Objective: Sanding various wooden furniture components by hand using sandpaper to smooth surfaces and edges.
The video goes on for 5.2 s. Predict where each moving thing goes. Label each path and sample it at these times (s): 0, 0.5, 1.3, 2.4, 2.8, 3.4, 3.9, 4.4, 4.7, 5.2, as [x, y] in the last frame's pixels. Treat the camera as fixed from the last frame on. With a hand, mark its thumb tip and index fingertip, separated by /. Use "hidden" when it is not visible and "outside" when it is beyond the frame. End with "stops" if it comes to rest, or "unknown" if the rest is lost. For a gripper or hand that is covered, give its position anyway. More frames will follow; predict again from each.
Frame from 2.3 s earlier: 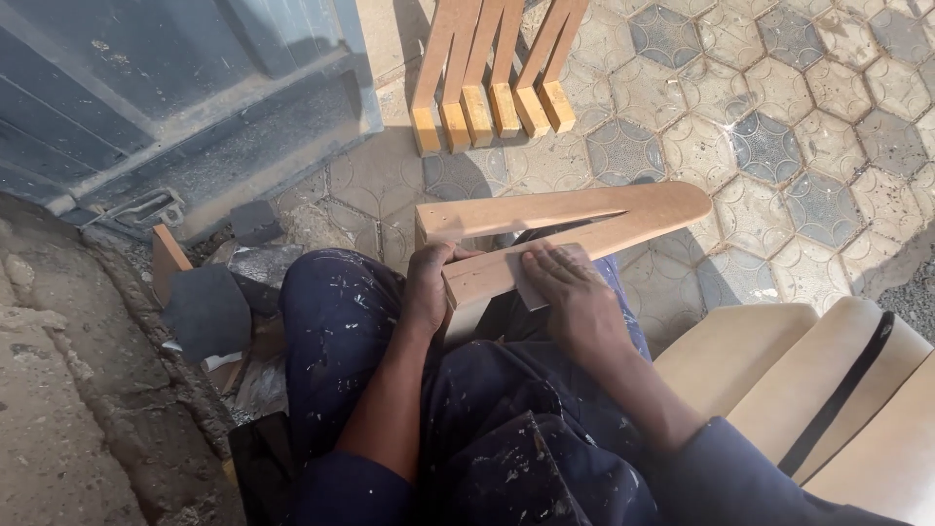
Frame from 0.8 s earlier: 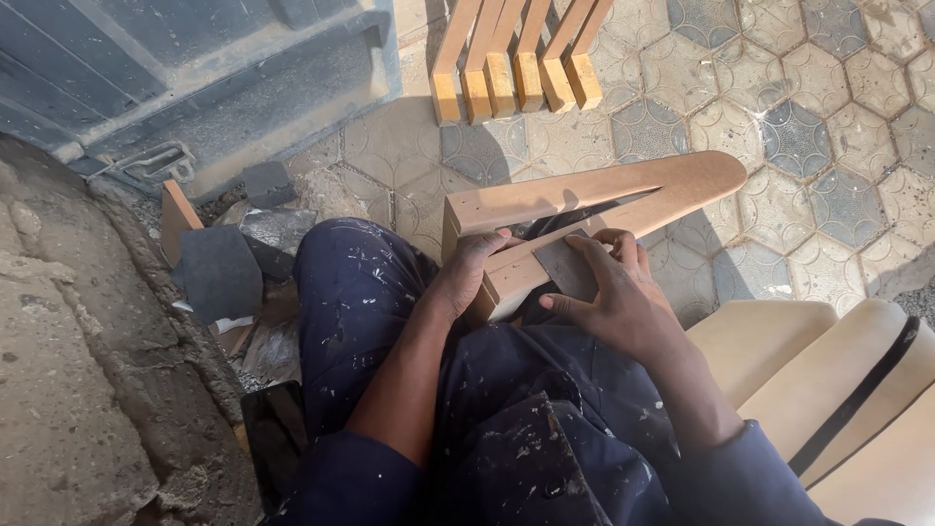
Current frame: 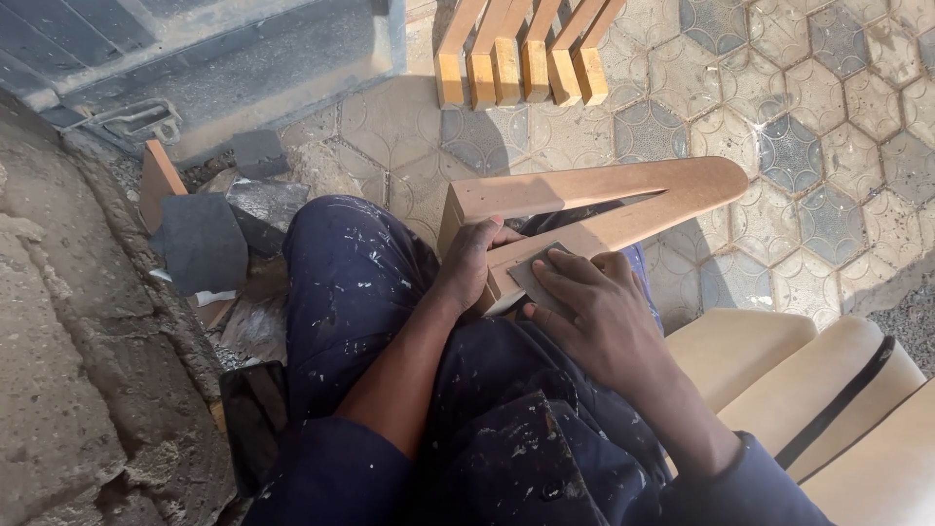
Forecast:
small gray sandpaper sheet: [541, 279] [580, 267] [568, 269] [556, 272] [544, 275] [555, 276] [547, 279] [526, 285] [537, 282] [586, 259]
left hand: [497, 219]/[528, 249] [505, 227]/[534, 249] [504, 227]/[537, 251] [503, 220]/[545, 245] stops
right hand: [524, 314]/[537, 272] [604, 304]/[578, 255] [572, 280]/[552, 263] [578, 278]/[543, 260] [533, 293]/[498, 284] [571, 290]/[529, 276] [549, 300]/[506, 281] [528, 303]/[493, 295] [530, 298]/[505, 291] [609, 276]/[573, 253]

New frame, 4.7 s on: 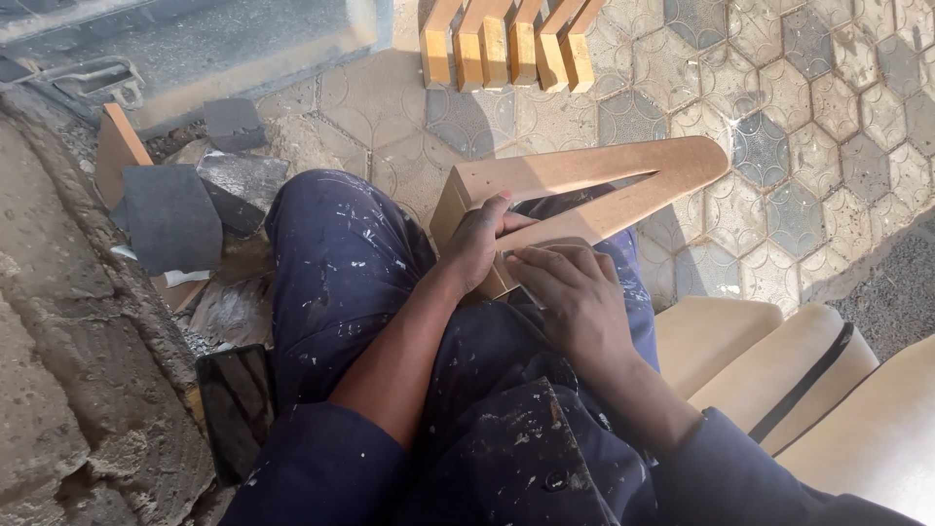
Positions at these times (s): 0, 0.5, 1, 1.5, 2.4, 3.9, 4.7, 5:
small gray sandpaper sheet: [541, 259] [587, 237] [623, 214] [547, 266] [595, 224] [543, 259] [546, 248] [594, 217]
left hand: [508, 196]/[547, 226] [508, 197]/[545, 224] [522, 209]/[540, 223] [499, 180]/[538, 218] [496, 178]/[542, 219] [507, 178]/[543, 219] [514, 162]/[539, 202] [499, 174]/[538, 207]
right hand: [533, 275]/[507, 268] [609, 255]/[573, 231] [631, 242]/[612, 220] [550, 295]/[515, 250] [604, 262]/[577, 200] [518, 306]/[528, 243] [523, 326]/[536, 226] [568, 267]/[588, 205]

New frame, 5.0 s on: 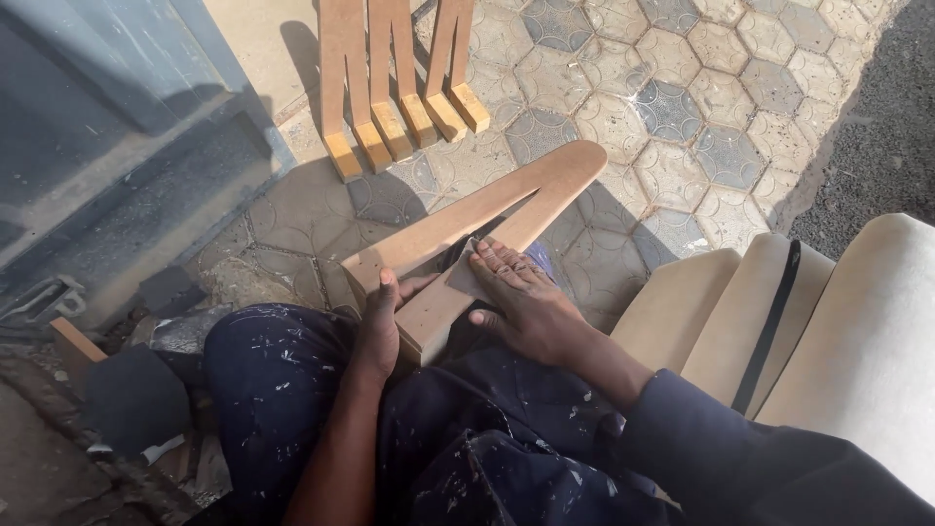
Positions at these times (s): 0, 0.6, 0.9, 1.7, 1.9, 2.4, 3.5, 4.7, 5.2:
small gray sandpaper sheet: [478, 267] [492, 271] [440, 324] [430, 330] [481, 251] [485, 255] [413, 323] [448, 297] [481, 276]
left hand: [375, 268]/[440, 272] [367, 268]/[435, 276] [365, 263]/[437, 274] [347, 268]/[436, 271] [347, 275]/[428, 272] [340, 272]/[430, 274] [331, 271]/[427, 273] [412, 295]/[423, 275] [414, 329]/[410, 290]
right hand: [468, 323]/[472, 257] [518, 303]/[471, 259] [423, 375]/[410, 327] [414, 379]/[406, 312] [480, 305]/[477, 238] [497, 303]/[479, 246] [450, 352]/[401, 313] [445, 355]/[435, 281] [476, 328]/[476, 258]

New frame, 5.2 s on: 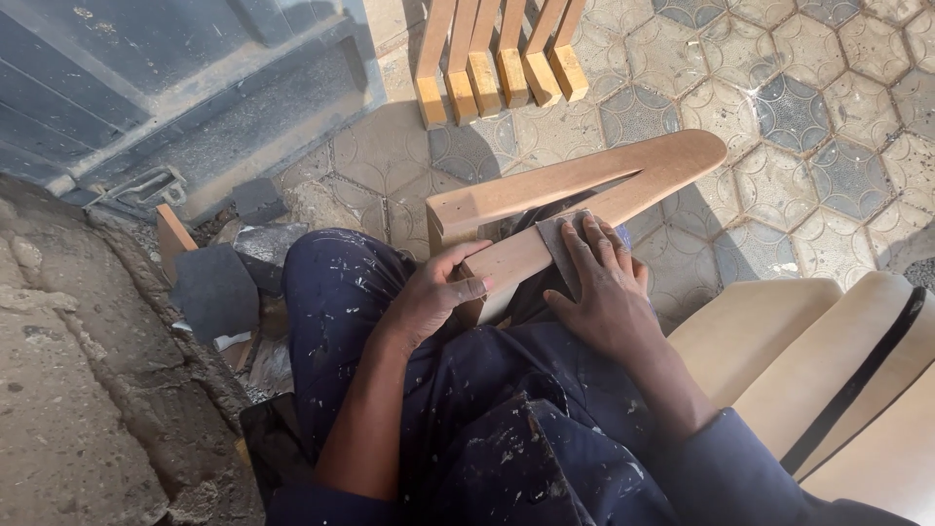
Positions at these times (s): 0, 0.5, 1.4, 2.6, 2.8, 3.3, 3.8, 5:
V-shaped wooden furniture leg: [567, 209] [565, 212] [556, 210] [559, 207] [584, 196] [582, 227] [581, 225] [546, 241]
small gray sandpaper sheet: [568, 247] [572, 240] [519, 254] [545, 226] [560, 209] [552, 239] [565, 236] [576, 229]
left hand: [495, 284]/[493, 246] [496, 319]/[480, 270] [482, 313]/[466, 260] [492, 216]/[465, 212] [473, 186]/[464, 199] [461, 232]/[456, 237] [413, 215]/[464, 220] [426, 219]/[494, 230]
right hand: [551, 298]/[567, 228] [609, 270]/[552, 228] [520, 281]/[496, 256] [522, 273]/[532, 197] [536, 267]/[541, 183] [514, 301]/[536, 210] [545, 191]/[576, 148] [527, 201]/[532, 198]

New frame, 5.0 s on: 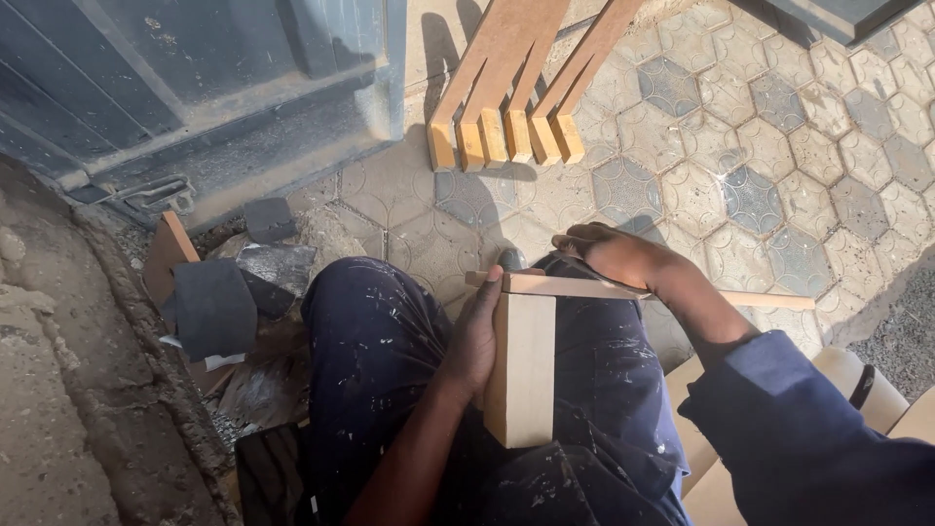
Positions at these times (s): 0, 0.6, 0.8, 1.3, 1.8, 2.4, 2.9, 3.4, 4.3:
V-shaped wooden furniture leg: [599, 292] [606, 292] [616, 286] [625, 289] [624, 271] [590, 278] [609, 275] [616, 284] [619, 287]
small gray sandpaper sheet: [614, 281] [640, 279] [519, 264] [672, 285] [558, 293] [501, 298] [648, 258] [624, 283] [689, 285]
left hand: [487, 261]/[540, 276] [502, 263]/[547, 269] [497, 270]/[520, 280] [508, 250]/[534, 273] [473, 255]/[505, 265] [458, 251]/[508, 283] [474, 255]/[507, 271] [488, 260]/[521, 266] [480, 256]/[529, 264]
right hand: [572, 250]/[569, 246] [597, 208]/[621, 221] [471, 251]/[509, 221] [634, 211]/[646, 240] [509, 218]/[537, 225] [449, 227]/[473, 229] [639, 226]/[643, 234] [560, 214]/[565, 257] [665, 206]/[679, 230]

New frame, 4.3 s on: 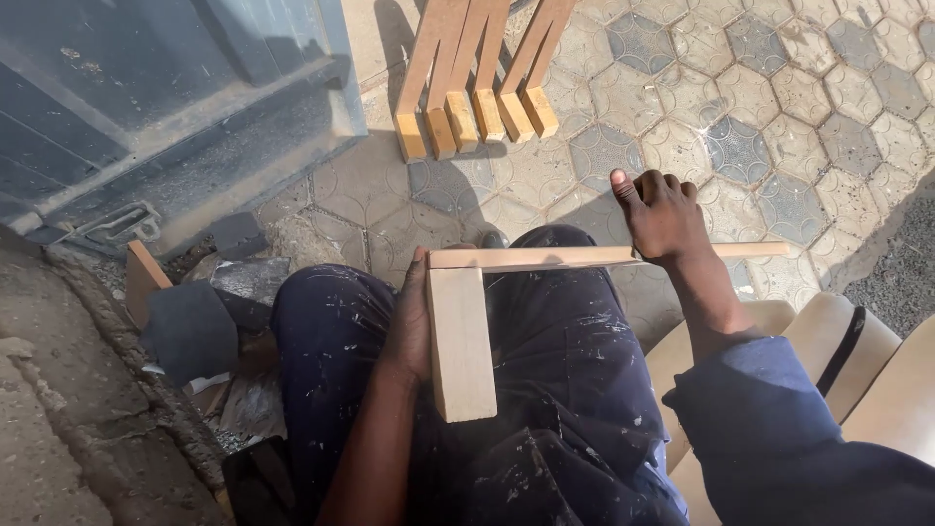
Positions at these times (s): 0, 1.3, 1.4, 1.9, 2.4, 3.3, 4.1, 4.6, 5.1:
V-shaped wooden furniture leg: [562, 263] [542, 255] [541, 257] [534, 260] [548, 256] [537, 253] [532, 253] stops
small gray sandpaper sheet: [646, 251] [599, 248] [652, 237] [423, 279] [530, 265] [406, 271] [408, 271] [633, 229] [489, 253]
left hand: [415, 247]/[470, 249] [384, 243]/[437, 267] [388, 254]/[439, 255] [393, 240]/[437, 253] [392, 242]/[434, 254] [381, 254]/[426, 259] [352, 263]/[432, 266] [382, 252]/[427, 269] [386, 196]/[413, 212]
right hand: [609, 172]/[634, 194] [580, 209]/[575, 197] [611, 191]/[633, 215] [389, 237]/[399, 225] [505, 177]/[528, 186] [361, 214]/[380, 235] [363, 216]/[379, 227] [604, 168]/[625, 185] [446, 176]/[471, 178]

